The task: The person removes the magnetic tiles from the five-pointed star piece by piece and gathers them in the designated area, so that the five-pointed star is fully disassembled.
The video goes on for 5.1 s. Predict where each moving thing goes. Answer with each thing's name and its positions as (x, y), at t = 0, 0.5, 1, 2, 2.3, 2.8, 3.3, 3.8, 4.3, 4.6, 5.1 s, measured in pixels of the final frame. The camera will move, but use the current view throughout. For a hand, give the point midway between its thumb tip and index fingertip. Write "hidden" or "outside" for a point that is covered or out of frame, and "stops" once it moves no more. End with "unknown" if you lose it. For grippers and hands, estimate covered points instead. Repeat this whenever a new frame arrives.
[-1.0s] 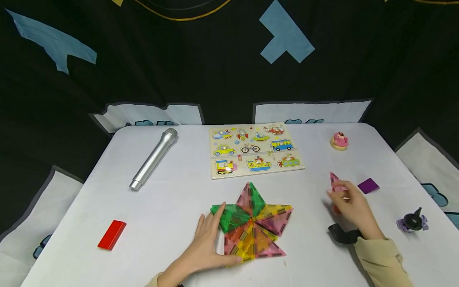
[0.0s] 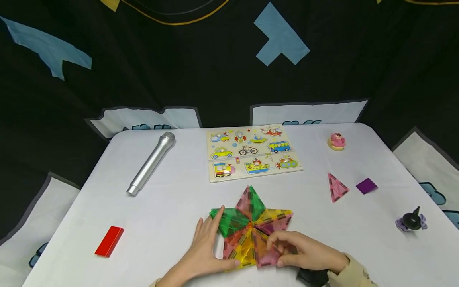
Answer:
pink triangular magnetic tile: (267, 254) (306, 188) stops
small yellow triangular magnetic tile: (260, 241) (260, 241) (260, 241) (261, 243) (262, 246) (283, 187) (277, 191) stops
yellow triangular magnetic tile: (245, 252) (245, 252) (245, 252) (245, 252) (245, 252) (245, 252) (245, 252) (245, 252) (243, 256) (244, 258) (338, 220)
right hand: (268, 253) (300, 191) (280, 206) (253, 240) (256, 243) (281, 183) (277, 185) (253, 221) (242, 245) (247, 249) (335, 206)

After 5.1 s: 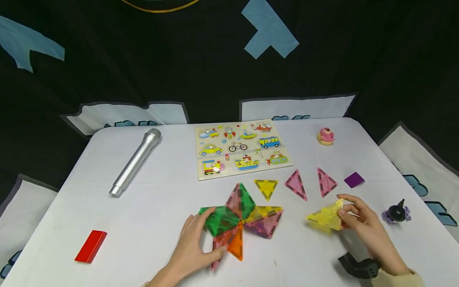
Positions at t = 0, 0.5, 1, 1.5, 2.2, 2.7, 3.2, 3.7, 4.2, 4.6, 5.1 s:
yellow triangular magnetic tile: (328, 216) (337, 220) (341, 221) stops
pink triangular magnetic tile: (221, 242) (221, 242) (222, 251) (221, 252) (226, 266) (303, 222) stops
large orange triangular magnetic tile: (236, 244) (236, 244) (236, 244) (236, 244) (236, 244) (236, 244) (236, 244) (231, 248) (318, 224) (367, 250) (368, 253)
right hand: (325, 202) (320, 201) (223, 244) (218, 247) (223, 261) (295, 215) (266, 227) (227, 251) (310, 229) (360, 245) (308, 221)

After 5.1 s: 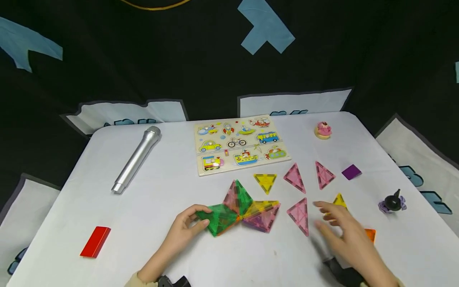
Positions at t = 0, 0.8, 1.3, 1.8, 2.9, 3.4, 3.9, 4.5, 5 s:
green triangular magnetic tile: (214, 218) (213, 221) (191, 207) (193, 200) stops
green triangular magnetic tile: (226, 215) (226, 215) (226, 215) (226, 215) (219, 225) (162, 185) (171, 187) stops
small orange triangular magnetic tile: hidden hidden (224, 230) (224, 230) (224, 230) (224, 230) (224, 230) (223, 225) (182, 213)
left hand: (205, 215) (207, 221) (182, 206) (190, 203) (198, 225) (149, 194) (159, 194) (217, 228) (171, 218)
right hand: (306, 213) (229, 217) (229, 218) stops

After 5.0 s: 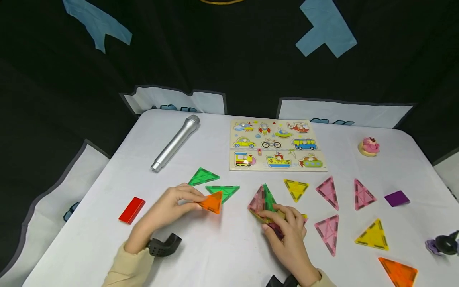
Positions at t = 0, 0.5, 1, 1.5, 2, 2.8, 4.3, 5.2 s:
small orange triangular magnetic tile: (212, 203) (191, 202) stops
pink triangular magnetic tile: (257, 202) (257, 202) (258, 201) (264, 214) (227, 229) stops
yellow triangular magnetic tile: hidden hidden hidden (276, 218) (266, 219) (267, 220) (269, 222) (209, 223)
yellow and pink joined magnetic tiles: (290, 216) (290, 216) hidden hidden hidden hidden hidden (279, 225)
left hand: (200, 204) (183, 200) (253, 199) (259, 207) (224, 219) (264, 198) (253, 210) (201, 219)
right hand: (255, 219) (255, 219) (256, 218) (261, 216) (262, 214) (261, 217) (261, 221) (263, 225)

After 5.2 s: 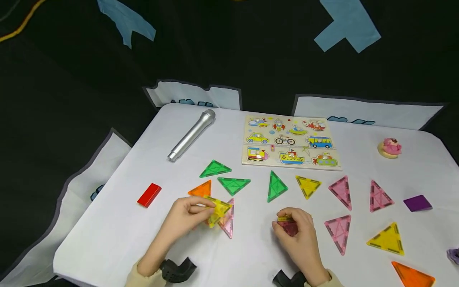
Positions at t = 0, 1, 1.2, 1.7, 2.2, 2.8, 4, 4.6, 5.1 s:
yellow triangular magnetic tile: (217, 210) (190, 221) stops
purple triangular magnetic tile: (289, 228) (283, 226) (280, 225) (281, 226) (278, 226) (233, 197) (188, 176) (183, 176) (183, 176)
yellow and pink joined magnetic tiles: (285, 219) (275, 215) (274, 215) (274, 215) (276, 217) (286, 219) (280, 217) (275, 224) (272, 225)
left hand: (211, 207) (262, 221) (261, 222) (261, 221) (261, 220) (215, 187) (197, 174) (269, 224) (267, 223)

